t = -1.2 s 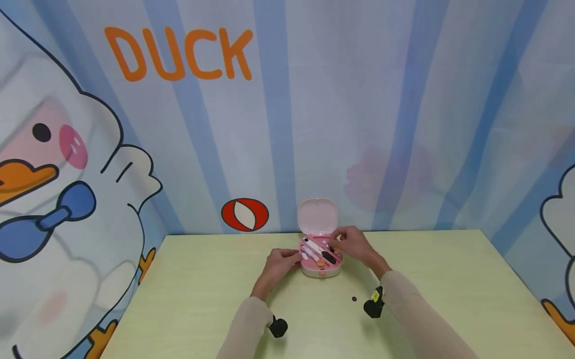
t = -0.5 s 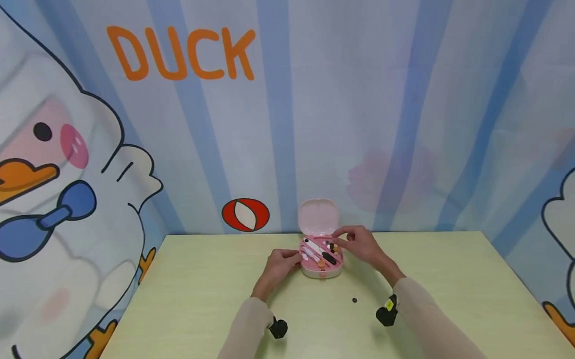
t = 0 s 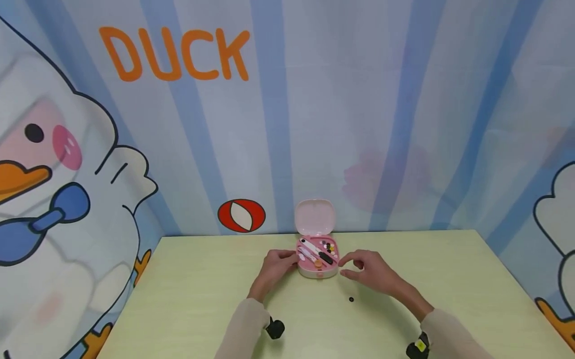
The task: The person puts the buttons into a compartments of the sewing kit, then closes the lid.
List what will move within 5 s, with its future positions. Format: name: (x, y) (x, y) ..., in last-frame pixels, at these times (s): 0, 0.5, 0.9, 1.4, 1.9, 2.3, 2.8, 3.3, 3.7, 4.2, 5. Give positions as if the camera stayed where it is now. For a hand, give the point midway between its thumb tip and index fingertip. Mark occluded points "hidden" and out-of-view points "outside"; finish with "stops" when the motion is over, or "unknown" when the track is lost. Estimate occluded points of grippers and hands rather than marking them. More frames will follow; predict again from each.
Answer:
small black button: (351, 299) (351, 299) (349, 298) (349, 298) (349, 296) (348, 286) (342, 262) (332, 246) (323, 242) hidden hidden
right hand: (335, 263) (346, 291) (344, 290) (343, 290) (344, 287) (343, 277) (338, 255) (327, 242) (321, 238) (320, 233) (327, 211)

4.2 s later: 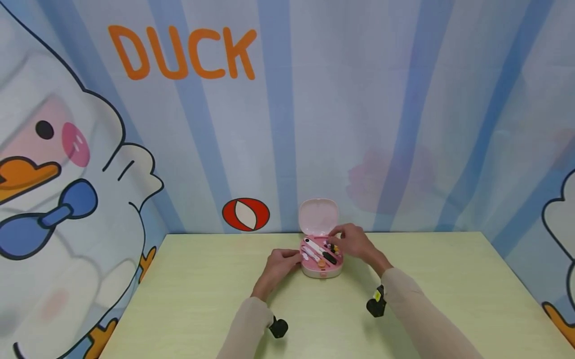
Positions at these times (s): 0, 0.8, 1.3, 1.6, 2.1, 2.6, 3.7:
pink sewing kit lid: (319, 216) (319, 217) (318, 217) (319, 219) (320, 228) (320, 242) (321, 250)
right hand: (324, 233) (331, 212) (330, 210) (333, 210) (334, 224) (333, 244) (327, 254)

